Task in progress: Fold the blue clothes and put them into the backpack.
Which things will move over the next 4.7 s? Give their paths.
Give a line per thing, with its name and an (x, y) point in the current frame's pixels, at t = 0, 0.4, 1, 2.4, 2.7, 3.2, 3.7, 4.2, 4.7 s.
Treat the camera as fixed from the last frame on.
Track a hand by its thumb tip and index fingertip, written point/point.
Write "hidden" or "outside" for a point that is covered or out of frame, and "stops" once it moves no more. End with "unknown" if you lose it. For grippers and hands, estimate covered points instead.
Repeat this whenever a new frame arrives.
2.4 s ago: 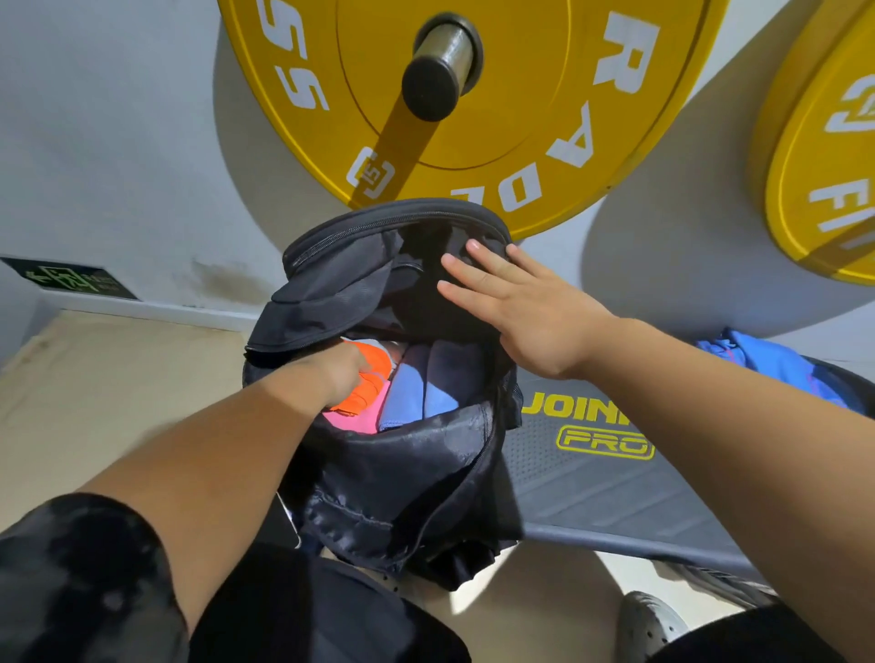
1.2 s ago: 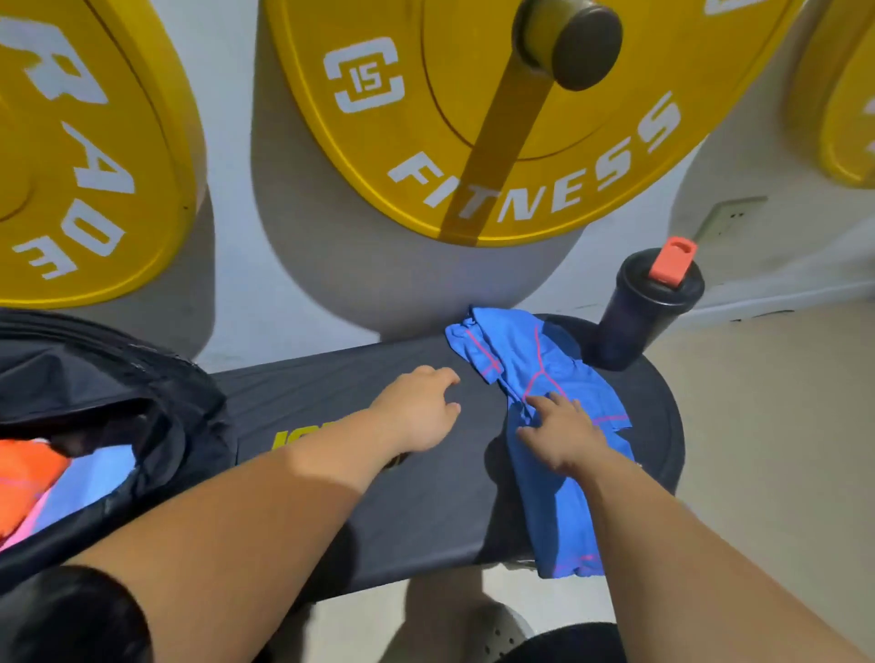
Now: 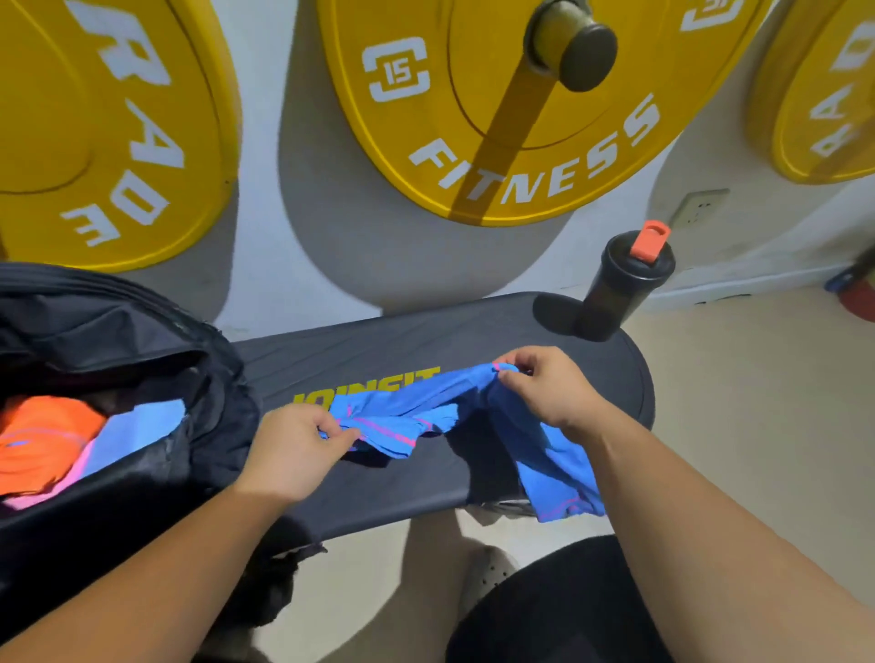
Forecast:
blue T-shirt with pink seams: (472, 406) (432, 450) (336, 508) (322, 587) (310, 530) (331, 545) (402, 616) (432, 462) (443, 402)
left hand: (355, 432)/(340, 451) (263, 435)/(275, 410) (151, 391)/(192, 388) (347, 403)/(316, 422) (273, 353)/(254, 384) (247, 377)/(208, 401) (254, 450)/(291, 452) (328, 354)/(309, 368) (359, 317)/(347, 317)
right hand: (501, 373)/(496, 378) (477, 316)/(490, 353) (526, 336)/(536, 370) (332, 375)/(337, 422) (424, 497)/(429, 469) (525, 392)/(544, 416) (590, 406)/(601, 433) (536, 324)/(543, 335) (501, 291)/(506, 297)

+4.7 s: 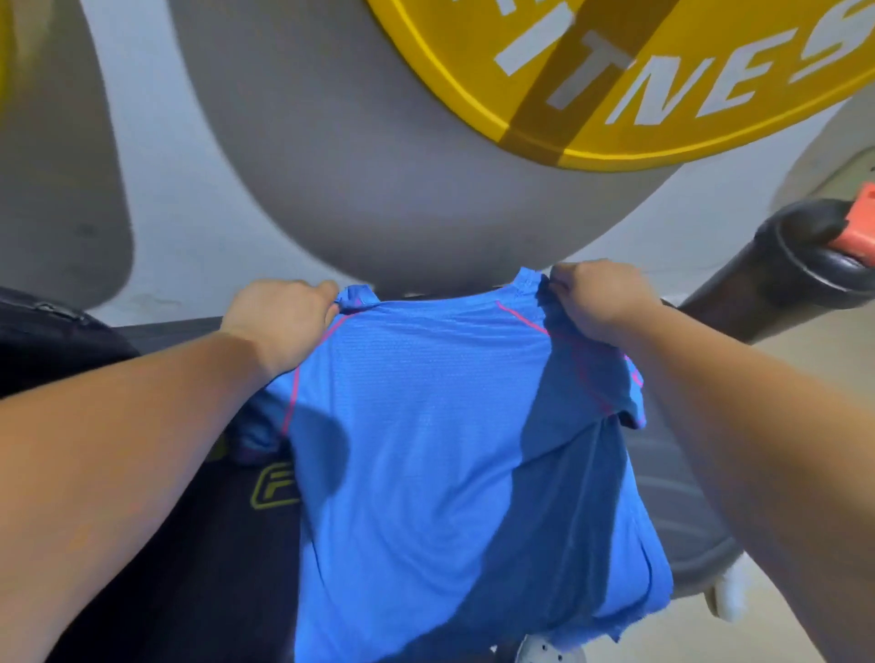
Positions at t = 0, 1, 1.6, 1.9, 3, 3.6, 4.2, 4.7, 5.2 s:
blue T-shirt with pink seams: (458, 458) (442, 472) (458, 461) (461, 458) (460, 459) (466, 466) (482, 465) (493, 464) (492, 465)
left hand: (336, 301)/(320, 299) (259, 411)/(225, 400) (226, 364)/(221, 364) (253, 406)/(235, 397) (259, 381)/(252, 346) (411, 361)/(390, 352) (476, 404)/(457, 345) stops
right hand: (553, 278)/(558, 285) (387, 446)/(391, 372) (372, 466)/(373, 388) (372, 465)/(373, 388) (377, 462)/(373, 389) (483, 389)/(490, 347) (577, 332)/(603, 293) (602, 330)/(625, 342) (622, 309)/(620, 293)

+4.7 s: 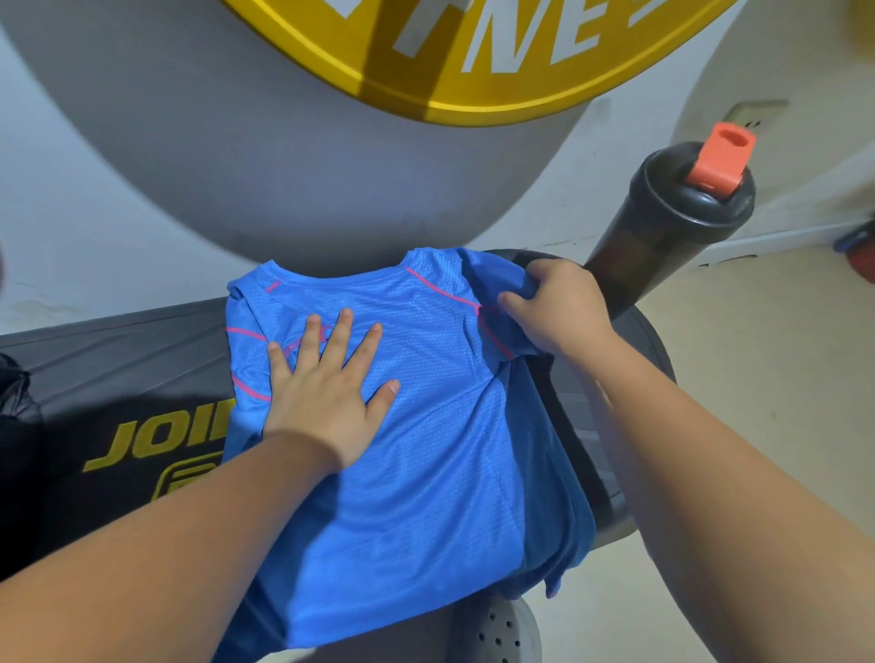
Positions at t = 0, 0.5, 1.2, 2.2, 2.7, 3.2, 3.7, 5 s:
blue T-shirt with pink seams: (417, 437) (416, 438) (385, 448) (390, 450) (392, 446) (378, 410) (378, 475) (392, 498)
left hand: (393, 379)/(373, 322) (393, 378)/(373, 323) (343, 370)/(336, 319) (266, 311)/(269, 314) (265, 305)/(250, 302) (208, 213)/(218, 208) (213, 371)/(226, 281) (253, 475)/(238, 475)
right hand: (512, 293)/(533, 302) (527, 270)/(524, 254) (390, 353)/(411, 295) (455, 279)/(449, 282) (442, 278)/(449, 271) (452, 199)/(464, 197) (488, 344)/(497, 337) (482, 404)/(490, 392)

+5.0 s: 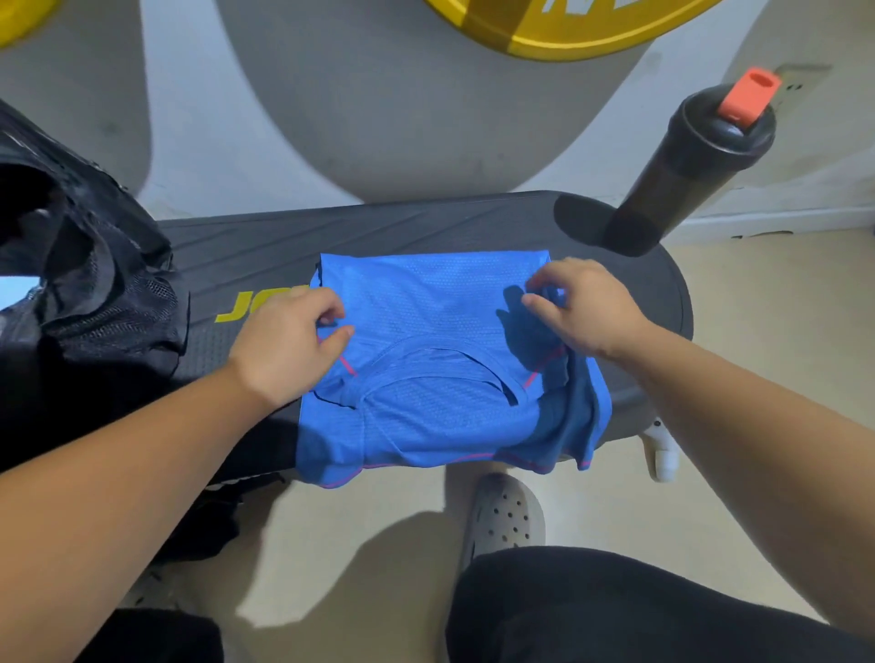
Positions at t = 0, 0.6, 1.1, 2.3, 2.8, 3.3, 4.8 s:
blue T-shirt with pink seams: (448, 362) (445, 355) (438, 319) (439, 361) (442, 357) (427, 360) (538, 359)
left hand: (345, 330)/(336, 327) (353, 275)/(336, 264) (337, 205)/(331, 197) (366, 406)/(340, 419) (405, 364)/(368, 308) (380, 350)/(347, 297) (547, 318)/(541, 243)
right hand: (525, 297)/(531, 293) (512, 268)/(518, 257) (504, 203)/(507, 190) (534, 379)/(547, 388) (456, 362)/(475, 303) (450, 338)/(480, 277) (610, 296)/(574, 295)

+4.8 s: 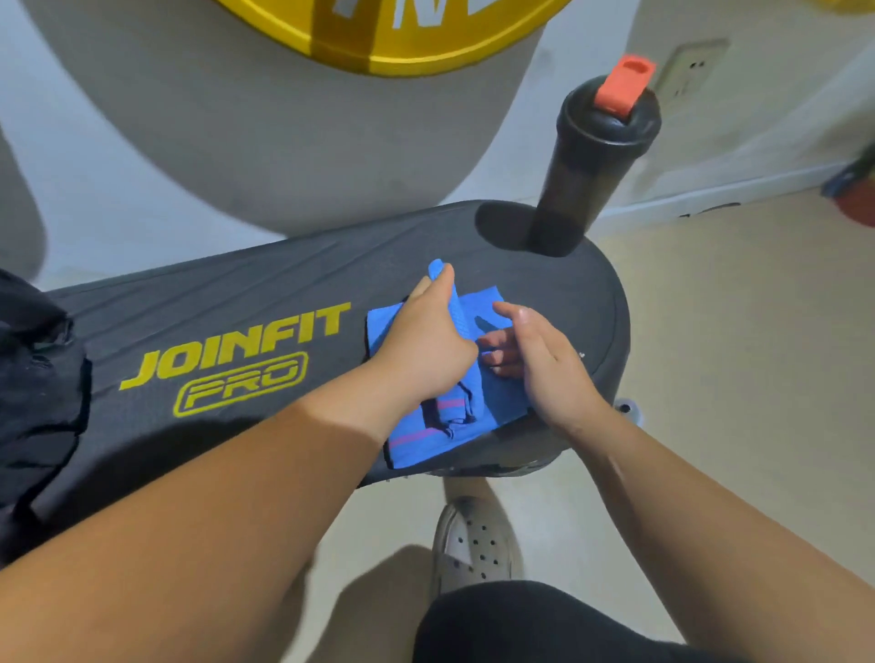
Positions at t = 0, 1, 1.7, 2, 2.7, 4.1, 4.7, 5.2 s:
blue T-shirt with pink seams: (458, 383) (465, 360) (440, 371) (442, 379) (435, 334) (436, 370) (434, 374) (383, 323)
left hand: (459, 339)/(446, 261) (493, 403)/(436, 319) (433, 380)/(379, 326) (413, 361)/(370, 308) (393, 307)/(381, 299) (425, 360)/(414, 322) (411, 381)/(419, 328) (326, 333)/(319, 267)
right hand: (517, 309)/(488, 310) (517, 343)/(529, 361) (433, 371)/(452, 310) (449, 327)/(451, 279) (461, 299)/(466, 278) (447, 357)/(444, 318) (456, 370)/(445, 324) (438, 286)/(415, 256)

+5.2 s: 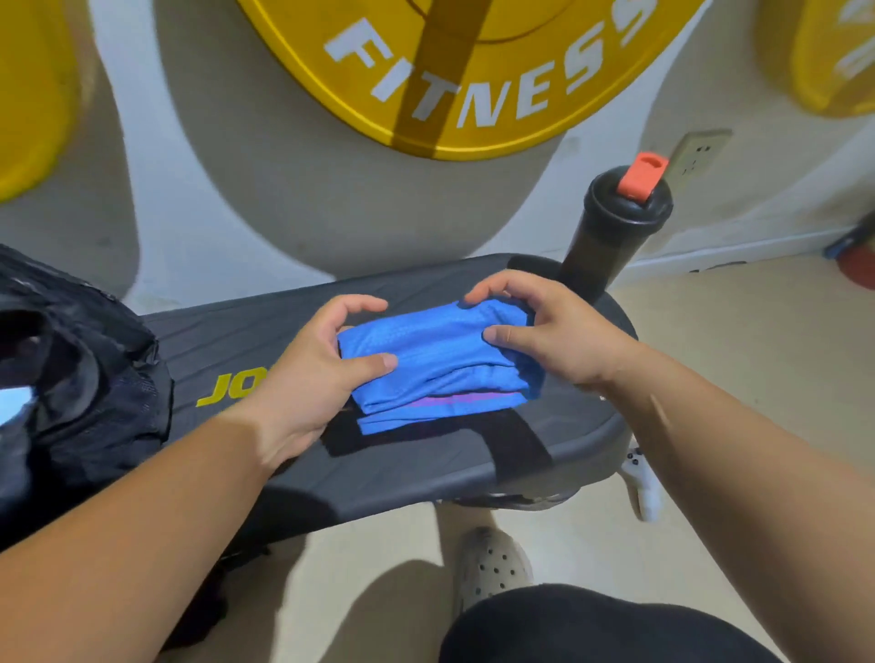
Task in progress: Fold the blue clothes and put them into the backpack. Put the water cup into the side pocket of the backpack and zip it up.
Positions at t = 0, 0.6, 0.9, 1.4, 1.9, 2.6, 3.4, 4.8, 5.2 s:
blue T-shirt with pink seams: (440, 362) (180, 471) (28, 495) outside outside outside outside hidden hidden
black backpack: (71, 390) (71, 390) (71, 390) (71, 390) (104, 421) (57, 432) (2, 440) (7, 324) hidden
left hand: (392, 368)/(391, 314) (133, 505)/(94, 412) outside outside outside outside outside (477, 239)/(471, 199) (605, 181)/(594, 154)
right hand: (486, 334)/(470, 309) (233, 461)/(241, 411) (129, 470)/(96, 431) outside outside outside (23, 350)/outside (543, 218)/(559, 173) (616, 224)/(669, 187)

